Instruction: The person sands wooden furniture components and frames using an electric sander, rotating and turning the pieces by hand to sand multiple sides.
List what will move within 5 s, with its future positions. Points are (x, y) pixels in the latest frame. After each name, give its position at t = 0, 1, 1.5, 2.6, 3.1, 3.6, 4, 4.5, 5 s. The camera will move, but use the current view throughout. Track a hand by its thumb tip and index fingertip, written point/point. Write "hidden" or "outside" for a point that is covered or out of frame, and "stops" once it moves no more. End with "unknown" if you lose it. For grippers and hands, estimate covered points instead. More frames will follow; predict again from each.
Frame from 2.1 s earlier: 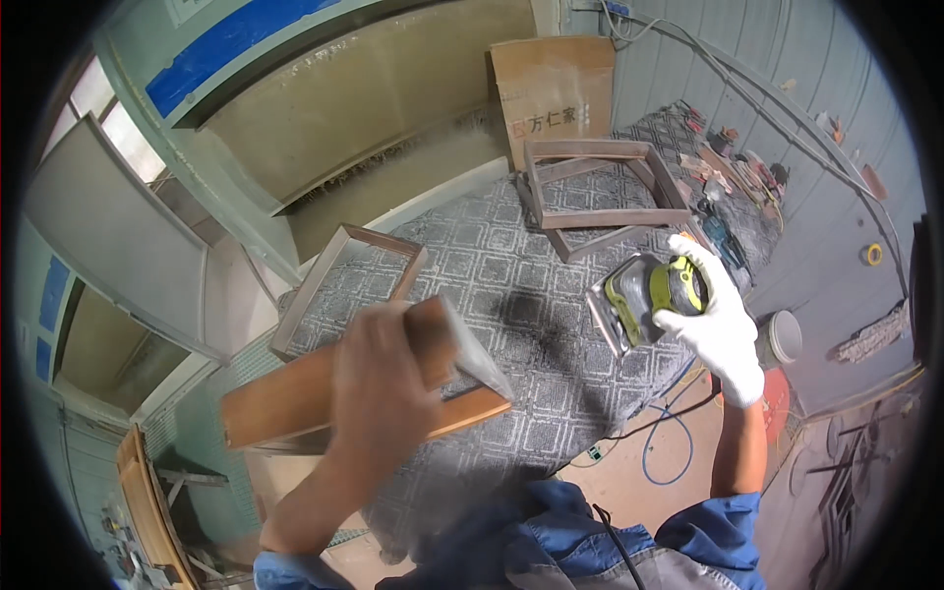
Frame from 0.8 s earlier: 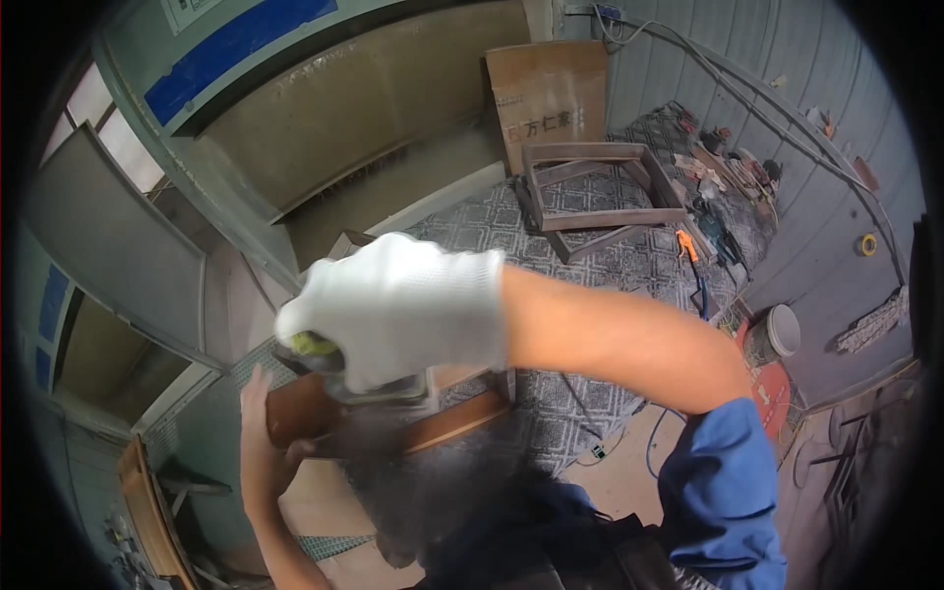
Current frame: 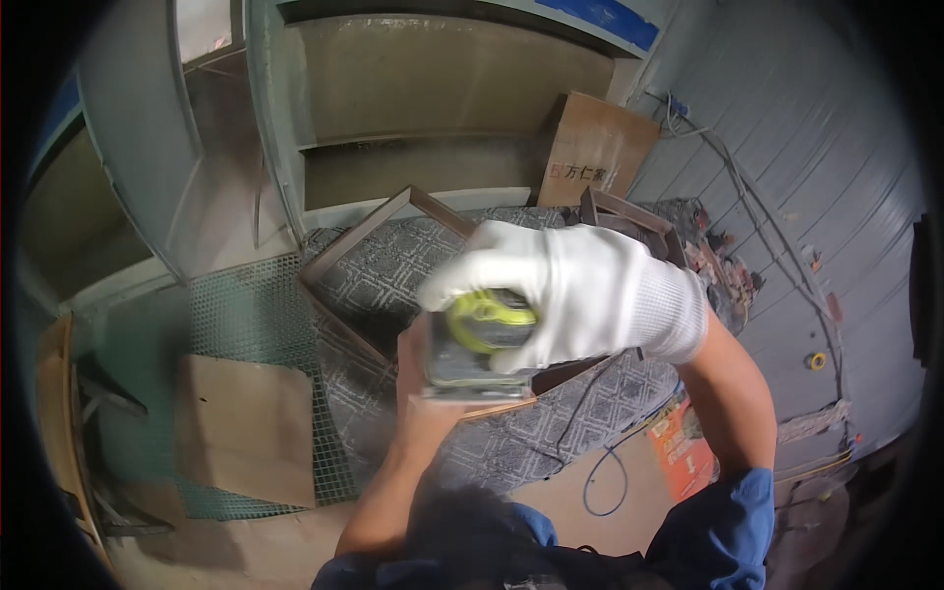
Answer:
green and grey electric sander: (478, 342) (677, 311) (465, 340) (722, 413) (661, 356) (674, 342) (593, 380) (436, 436) (464, 457)
wide-sided wooden drawer frame: (524, 386) (517, 359) (517, 364) (565, 375) (541, 395) (546, 389) (506, 408) (529, 395) (546, 399)
left hand: (474, 365)/(433, 315) (428, 361)/(408, 316) (440, 366)/(424, 331) (629, 385)/(608, 328) (529, 417)/(517, 370) (470, 408)/(449, 396) (450, 450)/(403, 387) (445, 435)/(410, 400) (452, 443)/(416, 406)
right hand: (501, 360)/(446, 296) (684, 331)/(670, 277) (493, 327)/(431, 282) (720, 434)/(733, 391) (664, 363)/(655, 325) (671, 352)/(659, 322) (599, 389)/(576, 354) (456, 445)/(412, 415) (486, 460)/(443, 438)

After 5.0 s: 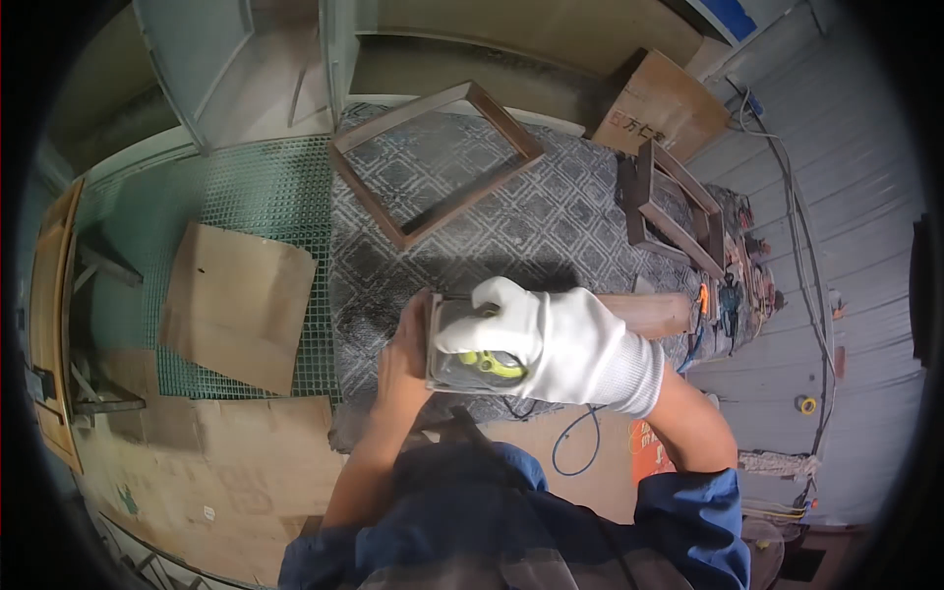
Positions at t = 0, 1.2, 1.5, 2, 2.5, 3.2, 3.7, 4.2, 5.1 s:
green and grey electric sander: (475, 358) (413, 288) (665, 306) (738, 323) (803, 322) (722, 259) (662, 238) (616, 239) (688, 255)
wide-sided wooden drawer frame: (568, 324) (555, 313) (504, 313) (580, 298) (616, 271) (574, 274) (548, 290) (545, 301) (556, 268)
left hand: (452, 347)/(424, 294) (414, 332)/(395, 292) (386, 323)/(377, 302) (472, 276)/(463, 219) (654, 289)/(686, 227) (473, 277)/(522, 187) (452, 264)/(438, 181) (484, 258)/(457, 194) (483, 257)/(459, 196)
right hand: (498, 369)/(458, 326) (438, 290)/(433, 259) (666, 300)/(678, 281) (742, 333)/(765, 307) (797, 340)/(821, 278) (726, 279)/(722, 209) (668, 241)/(648, 162) (634, 280)/(602, 169) (689, 280)/(682, 191)

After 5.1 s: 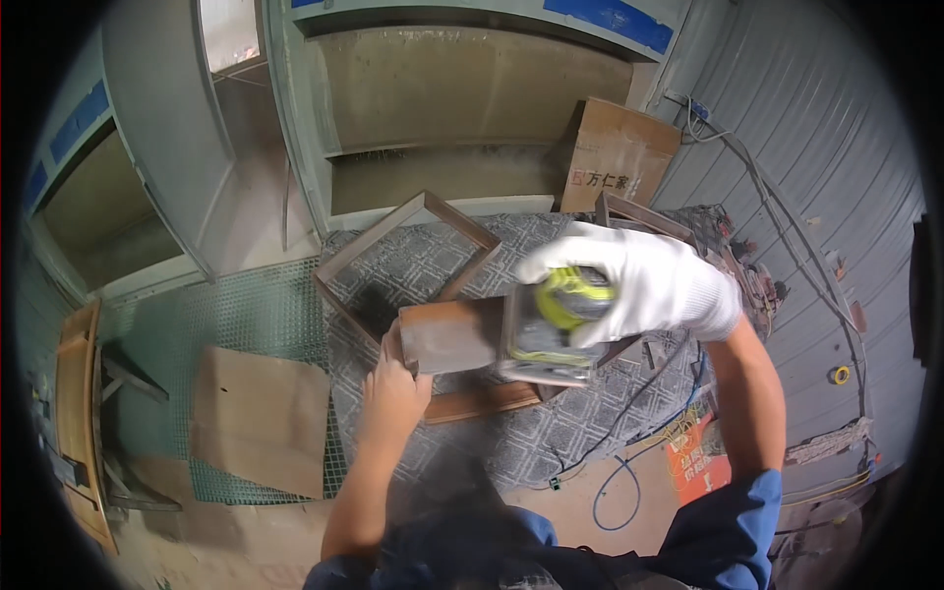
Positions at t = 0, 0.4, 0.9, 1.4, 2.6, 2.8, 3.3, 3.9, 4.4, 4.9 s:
green and grey electric sander: (558, 322) (515, 302) (693, 371) (495, 405) (509, 398) (449, 418) (506, 395) (514, 390) (476, 420) (529, 396)
wide-sided wooden drawer frame: (494, 354) (502, 366) (513, 344) (519, 361) (515, 370) (507, 365) (492, 367) (411, 377) (438, 364) (476, 358)
left hand: (429, 360)/(398, 315) (417, 368)/(393, 327) (403, 385)/(394, 373) (420, 419)/(410, 402) (415, 429)/(408, 410) (414, 428)/(402, 408) (388, 437)/(365, 419) (329, 452)/(300, 468) (371, 441)/(354, 453) (406, 439)/(383, 423)
right hand: (575, 341)/(528, 273) (531, 317)/(475, 259) (701, 391)/(705, 343) (491, 404)/(498, 382) (511, 400)/(509, 380) (457, 418)/(455, 403) (506, 396)/(503, 384) (521, 400)/(514, 384) (459, 415)/(458, 406) (525, 400)/(520, 388)

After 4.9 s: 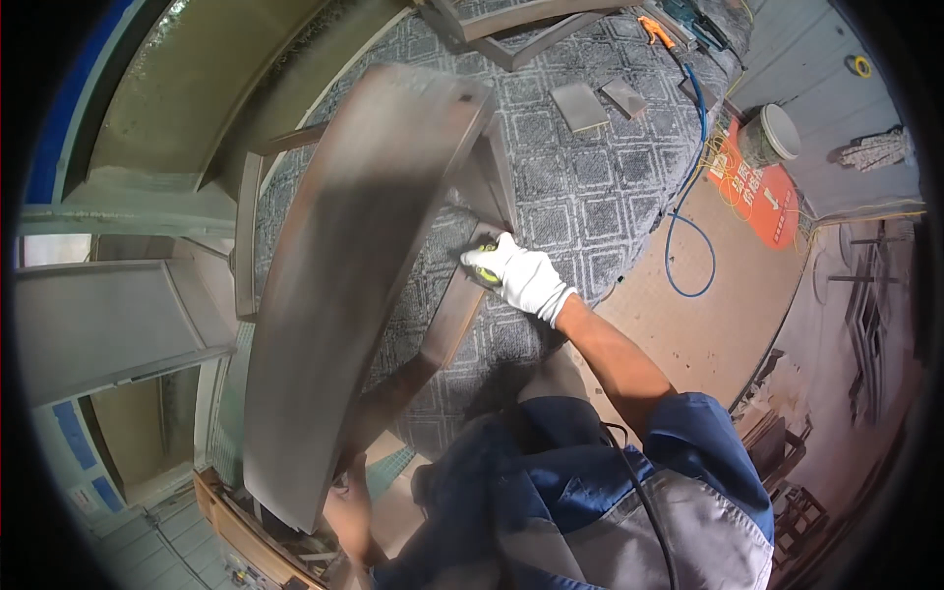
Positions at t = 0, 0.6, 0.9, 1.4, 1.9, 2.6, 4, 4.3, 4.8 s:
green and grey electric sander: (485, 265) (496, 346) (469, 338) (420, 355) (443, 341) (459, 316) (502, 219) (476, 252) (500, 221)
wide-sided wooden drawer frame: (376, 295) (367, 271) (474, 241) (405, 328) (412, 331) (423, 308) (433, 292) (431, 280) (433, 288)
left hand: (357, 452)/(338, 441) (372, 448)/(310, 408) (464, 286)/(426, 250) (379, 411)/(336, 357) (386, 406)/(345, 353) (382, 407)/(343, 358) (374, 423)/(323, 401) (375, 411)/(322, 388) (373, 470)/(330, 442)
right hand: (483, 275)/(468, 265) (495, 357)/(482, 331) (473, 350)/(455, 326) (419, 368)/(409, 352) (434, 356)/(425, 336) (459, 300)/(447, 278) (506, 222)/(494, 211) (461, 276)/(459, 266) (509, 228)/(491, 212)

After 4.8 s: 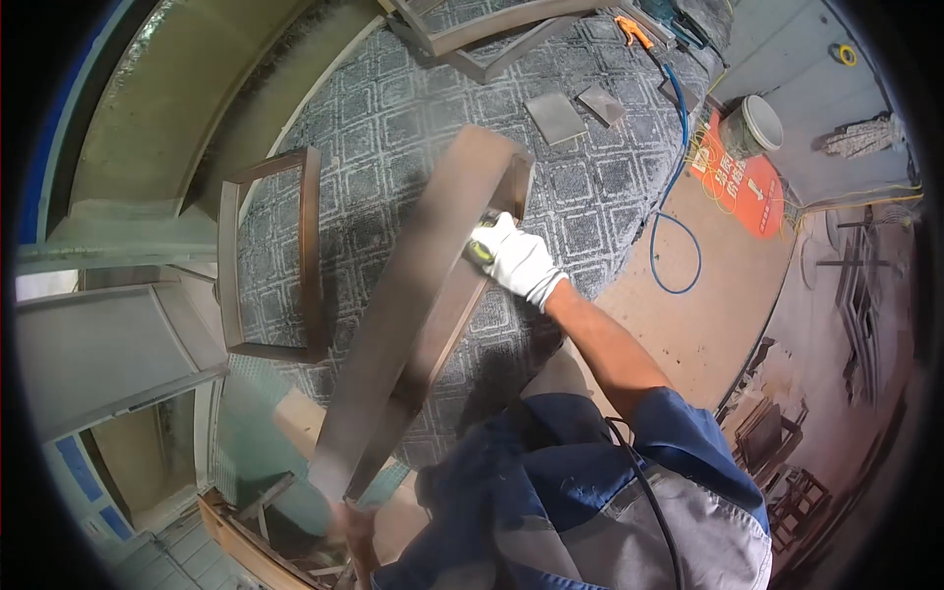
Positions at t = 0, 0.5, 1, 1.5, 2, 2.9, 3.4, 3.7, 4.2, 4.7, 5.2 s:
green and grey electric sander: (482, 245) (422, 370) (500, 340) (440, 338) (457, 338) (446, 330) (475, 241) (468, 247) (472, 263) (444, 327) (455, 337)
wide-sided wooden drawer frame: (420, 310) (441, 288) (342, 348) (371, 288) (393, 271) (388, 224) (399, 247) (399, 243) (388, 288) (373, 307) (394, 285)
left hand: (373, 489)/(331, 464) (402, 436)/(380, 418) (365, 431)/(251, 340) (419, 281)/(295, 209) (432, 284)/(314, 218) (406, 344)/(286, 241) (401, 376)/(261, 290) (393, 387)/(257, 294) (350, 491)/(227, 390) (356, 516)/(238, 425) (401, 465)/(285, 452)
right hand: (492, 251)/(473, 235) (425, 368)/(413, 358) (508, 348)/(491, 305) (445, 333)/(428, 317) (448, 326)/(436, 309) (447, 311)/(428, 302) (482, 250)/(463, 239) (460, 261)/(457, 246) (474, 268)/(454, 254) (438, 333)/(443, 318) (447, 318)/(441, 300)

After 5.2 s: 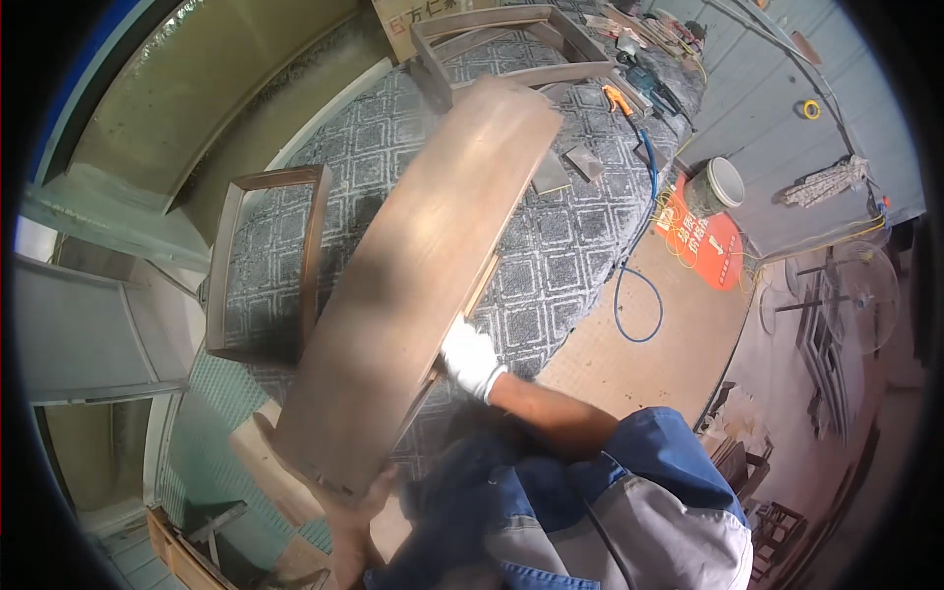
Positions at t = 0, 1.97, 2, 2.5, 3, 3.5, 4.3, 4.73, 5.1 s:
green and grey electric sander: (441, 358) hidden hidden hidden hidden hidden (496, 249) (513, 242) (485, 272)
wide-sided wooden drawer frame: (413, 288) (434, 332) (440, 328) (449, 320) (446, 313) (452, 296) (437, 294) (432, 306) (429, 303)
left hand: (402, 467)/(288, 443) (417, 409)/(379, 344) (419, 408)/(382, 343) (405, 410)/(376, 349) (410, 414)/(379, 351) (398, 427)/(367, 357) (406, 421)/(335, 373) (400, 441)/(335, 393) (402, 434)/(330, 383)
right hand: (436, 340)/(430, 324) (398, 381)/(391, 360) (399, 379)/(392, 359) (424, 369)/(411, 350) (447, 337)/(441, 322) (444, 306)/(445, 294) (492, 262)/(483, 250) (503, 254)/(489, 243) (468, 288)/(461, 276)

